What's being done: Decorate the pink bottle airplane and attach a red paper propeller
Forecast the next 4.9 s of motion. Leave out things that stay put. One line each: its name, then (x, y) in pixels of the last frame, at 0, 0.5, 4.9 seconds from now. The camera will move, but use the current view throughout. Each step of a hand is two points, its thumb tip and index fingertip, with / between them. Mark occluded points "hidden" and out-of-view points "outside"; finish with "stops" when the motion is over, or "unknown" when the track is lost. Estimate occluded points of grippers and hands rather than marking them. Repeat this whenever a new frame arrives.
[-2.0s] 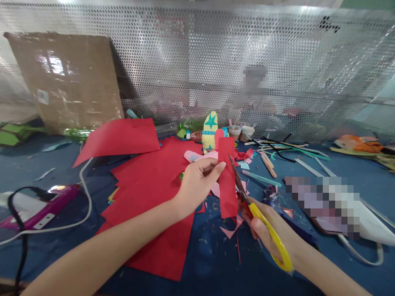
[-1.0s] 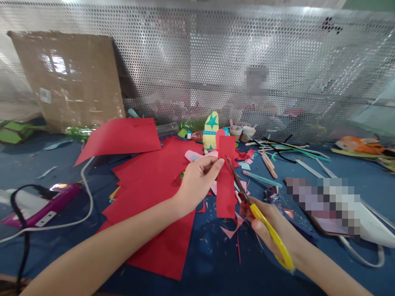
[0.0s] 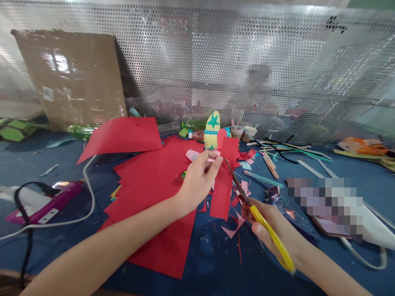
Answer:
red paper strip: (225, 178) (225, 178) (235, 191)
left hand: (220, 158)/(218, 165) (221, 158)/(218, 167) (234, 169)/(236, 171)

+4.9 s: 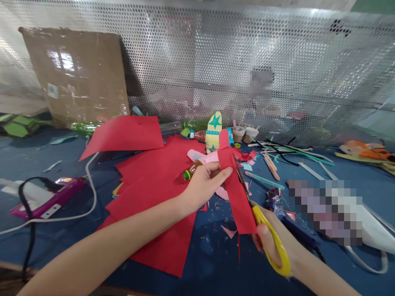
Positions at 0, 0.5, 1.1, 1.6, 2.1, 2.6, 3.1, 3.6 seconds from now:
yellow-handled scissors: hidden (258, 213) (257, 212) (257, 212) (256, 212) (257, 212) (258, 211) (260, 200)
red paper strip: (236, 191) (236, 191) (229, 188) (222, 186) (223, 189) (223, 189) (220, 188) (214, 174)
left hand: (236, 169)/(238, 171) (237, 168)/(238, 172) (234, 167)/(230, 175) (232, 164)/(229, 175) (235, 169)/(230, 181) (236, 169)/(230, 183) (235, 168)/(230, 180) (229, 171)/(226, 164)

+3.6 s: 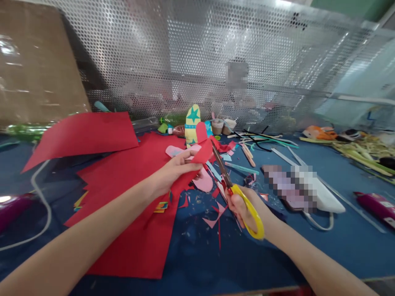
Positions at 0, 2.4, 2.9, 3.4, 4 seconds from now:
yellow-handled scissors: (235, 190) (234, 207) stops
red paper strip: (190, 170) (190, 172) (190, 173) (190, 173) (183, 165)
left hand: (204, 166)/(202, 159) (209, 167)/(207, 188) (209, 168)/(207, 191) (210, 168)/(207, 190) (207, 168)/(199, 187)
right hand: (227, 193)/(232, 205) (233, 229)/(216, 194) unknown

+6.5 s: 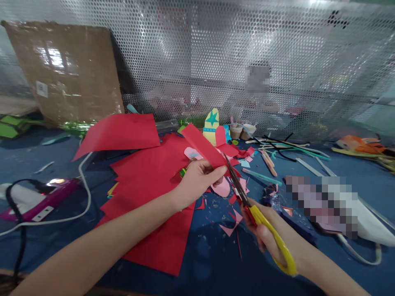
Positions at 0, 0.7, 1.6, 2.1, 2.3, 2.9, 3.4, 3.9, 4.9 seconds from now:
red paper strip: (207, 150) (209, 150) (210, 150) (214, 147) (213, 147) (217, 151) stops
right hand: (255, 227)/(244, 224) (259, 227)/(245, 224) (258, 225)/(252, 227) (256, 221)/(254, 229) (256, 222)/(252, 229) (252, 227)/(244, 227) (254, 229)/(246, 228) (258, 227)/(245, 225) (256, 220)/(249, 225)

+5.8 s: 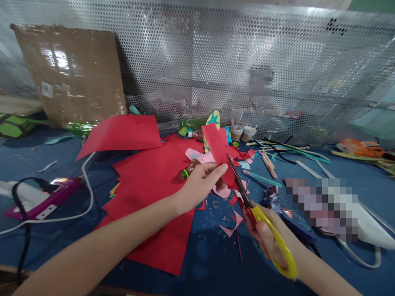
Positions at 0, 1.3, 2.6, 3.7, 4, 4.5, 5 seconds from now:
red paper strip: (219, 155) (218, 151) (224, 158) (222, 158) (222, 158) (224, 164) (225, 165)
left hand: (229, 166)/(222, 182) (226, 162)/(223, 177) (230, 168)/(222, 182) (227, 164)/(224, 177) (227, 165)/(222, 178) (234, 170)/(224, 187) (235, 172)/(226, 186)

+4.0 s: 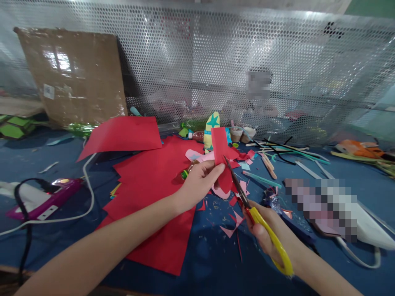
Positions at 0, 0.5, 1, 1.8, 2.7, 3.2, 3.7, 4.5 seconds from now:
red paper strip: (222, 159) (224, 164) (225, 166) stops
left hand: (227, 166)/(222, 178) (234, 171)/(224, 187) (234, 173)/(226, 186) (235, 174)/(227, 193) (237, 174)/(227, 192) (231, 168)/(224, 186) (232, 171)/(223, 184) (229, 171)/(222, 185)

